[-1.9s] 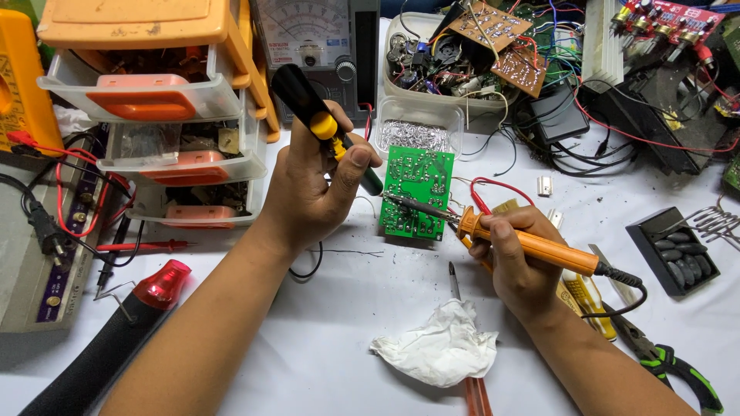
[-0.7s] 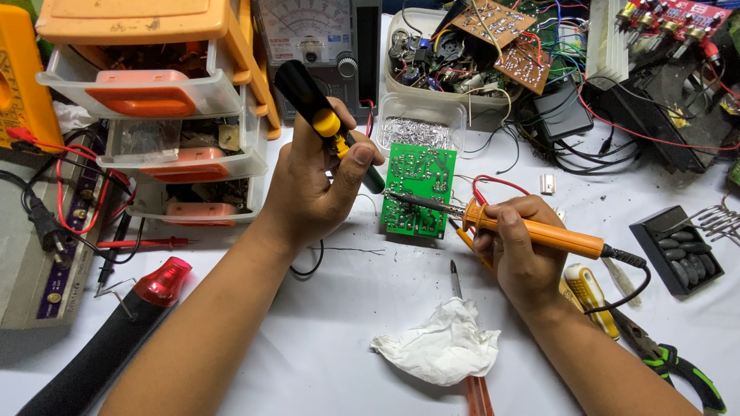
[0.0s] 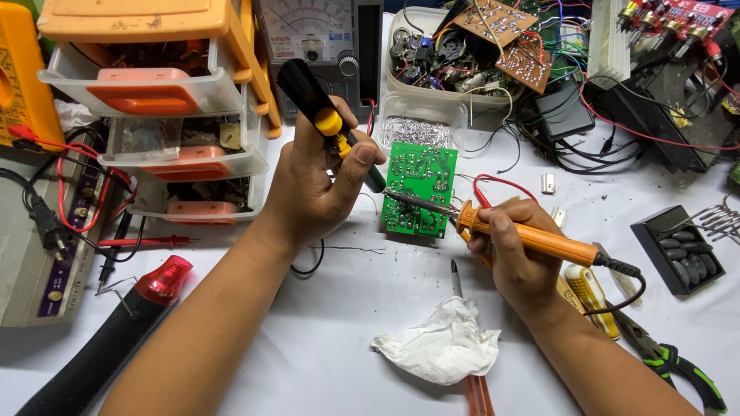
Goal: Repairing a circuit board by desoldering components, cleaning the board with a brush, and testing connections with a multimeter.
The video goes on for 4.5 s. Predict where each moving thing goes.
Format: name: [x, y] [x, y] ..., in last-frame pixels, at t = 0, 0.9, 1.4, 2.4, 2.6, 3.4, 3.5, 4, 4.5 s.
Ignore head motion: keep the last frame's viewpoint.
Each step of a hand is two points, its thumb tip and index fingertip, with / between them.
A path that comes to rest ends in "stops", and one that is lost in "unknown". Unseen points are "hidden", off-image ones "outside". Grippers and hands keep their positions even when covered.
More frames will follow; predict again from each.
black and yellow desoldering pump: [333, 129] [337, 132] [339, 132] [340, 134] [341, 136] [340, 139] [335, 138] [310, 84] [392, 33]
orange soldering iron: [505, 230] [508, 228] [509, 228] [508, 227] [508, 225] [519, 222] [527, 220] [525, 215] [520, 218]
left hand: [368, 149]/[355, 123] [371, 153]/[358, 127] [372, 155]/[359, 128] [372, 158]/[359, 132] [373, 161]/[360, 134] [373, 160]/[362, 142] [367, 158]/[354, 139] [343, 97]/[333, 72] outside/[395, 30]
right hand: [499, 215]/[487, 220] [503, 212]/[490, 218] [505, 212]/[492, 218] [505, 210]/[491, 218] [502, 208]/[489, 216] [519, 206]/[507, 214] [529, 204]/[512, 210] [528, 198]/[509, 205] [522, 202]/[502, 209]

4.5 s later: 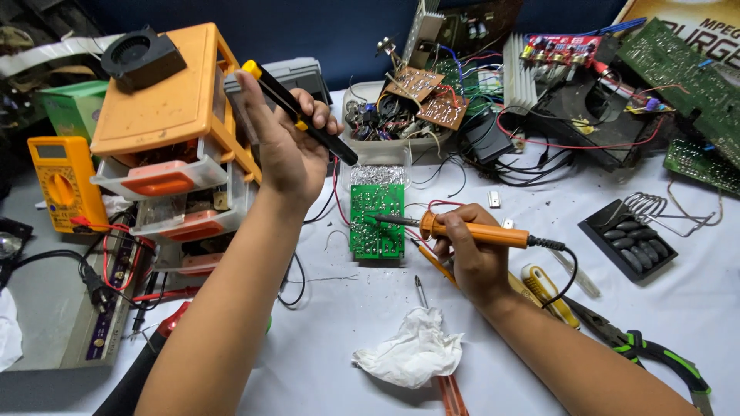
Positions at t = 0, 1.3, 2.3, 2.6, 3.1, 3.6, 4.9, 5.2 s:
black and yellow desoldering pump: [299, 116] [301, 109] [268, 165] [252, 171] stops
orange soldering iron: [457, 230] [454, 230] [638, 203] outside outside outside [733, 227] [733, 227]
left hand: [236, 85]/[306, 112] [286, 87]/[301, 94] [272, 162]/[270, 153] [252, 166]/[252, 157] [251, 169]/[250, 159] [251, 167]/[252, 159] [228, 170]/[237, 155] [231, 168]/[239, 154]
right hand: [453, 216]/[442, 225] [452, 216]/[437, 225] [656, 180]/[636, 195] outside outside outside [390, 208]/[387, 194] [343, 204]/[342, 193]

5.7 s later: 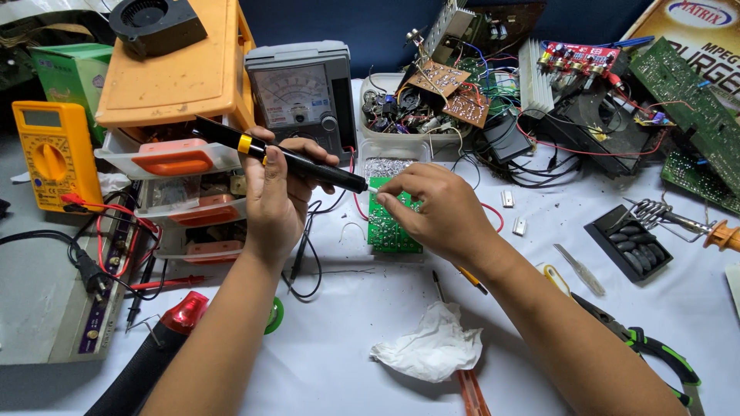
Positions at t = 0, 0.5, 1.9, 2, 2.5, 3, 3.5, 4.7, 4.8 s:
black and yellow desoldering pump: [281, 155] [281, 155] [359, 372] [359, 366] [363, 359] stops
wooden paintbrush: [514, 265] [514, 265] [514, 265] [514, 265] [510, 263] [543, 261] [565, 310] [481, 220] [457, 244]
left hand: [263, 152]/[271, 139] [279, 155]/[280, 138] [346, 384]/[373, 387] [351, 381]/[373, 384] [362, 364]/[374, 365] [347, 284]/[370, 275] [363, 199]/[363, 185] [366, 233]/[368, 188] [366, 233]/[368, 187]
right hand: [382, 194]/[380, 192] [409, 155]/[406, 139] [434, 359]/[442, 343] [433, 355]/[437, 342] [512, 280]/[511, 249] [552, 252]/[535, 248] [543, 318]/[538, 306] [446, 225]/[454, 222] [423, 256]/[428, 248]

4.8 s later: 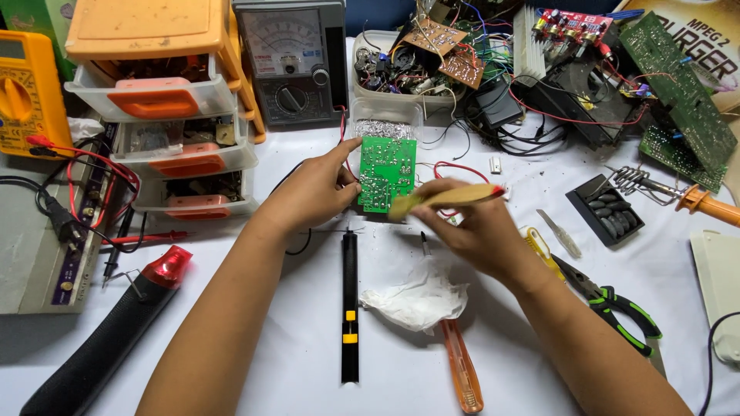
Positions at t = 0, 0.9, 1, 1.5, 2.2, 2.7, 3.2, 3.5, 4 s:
wooden paintbrush: [445, 198] [441, 194] [420, 214] [423, 173] [404, 152] [415, 116] [414, 144] [414, 156] [444, 142]
right hand: [412, 208]/[416, 200] [409, 201]/[413, 190] [393, 222]/[393, 209] [391, 181]/[393, 172] [374, 167]/[377, 159] [386, 126]/[389, 117] [389, 154]/[390, 146] [389, 163]/[389, 156] [408, 149]/[415, 145]

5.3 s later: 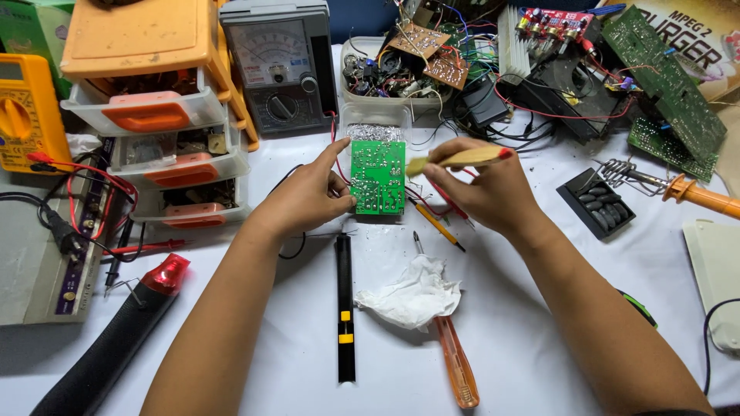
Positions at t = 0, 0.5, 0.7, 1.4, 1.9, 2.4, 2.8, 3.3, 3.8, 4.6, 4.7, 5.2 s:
wooden paintbrush: [458, 159] [446, 182] [450, 176] [428, 158] [426, 126] [404, 129] [417, 184] [446, 181] [448, 181] [440, 173] [436, 182] [431, 172]
right hand: [428, 170]/[430, 163] [418, 198]/[413, 188] [422, 190]/[421, 181] [403, 171]/[405, 162] [394, 134]/[401, 126] [378, 140]/[383, 130] [386, 202]/[388, 190] [416, 198]/[417, 187] [422, 197]/[418, 185] [418, 181]/[414, 168] [407, 193]/[405, 183] [405, 180]/[410, 174]

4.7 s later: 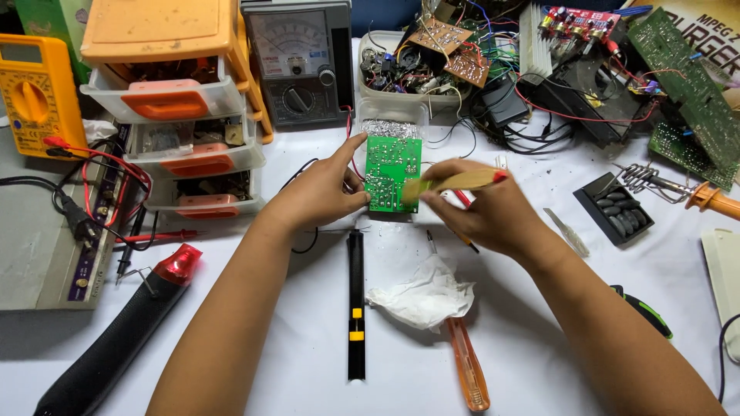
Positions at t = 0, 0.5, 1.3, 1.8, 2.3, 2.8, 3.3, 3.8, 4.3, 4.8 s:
wooden paintbrush: [454, 183] [449, 172] [418, 166] [402, 156] [395, 160] [414, 133] [446, 138] [471, 129] [544, 248] [530, 299]
left hand: [364, 198]/[366, 138] [363, 198]/[365, 141] [354, 196]/[361, 144] [352, 195]/[361, 144] [352, 195]/[363, 143] [352, 196]/[361, 142] [382, 170]/[386, 121] [368, 160]/[372, 159] [358, 151]/[374, 139] [344, 151]/[375, 131]
right hand: [425, 193]/[423, 183] [423, 180]/[428, 174] [392, 172]/[393, 162] [375, 169]/[378, 158] [365, 180]/[367, 172] [381, 152]/[387, 144] [412, 159]/[409, 131] [433, 148]/[431, 120] [528, 265]/[532, 242] [521, 271]/[529, 243]

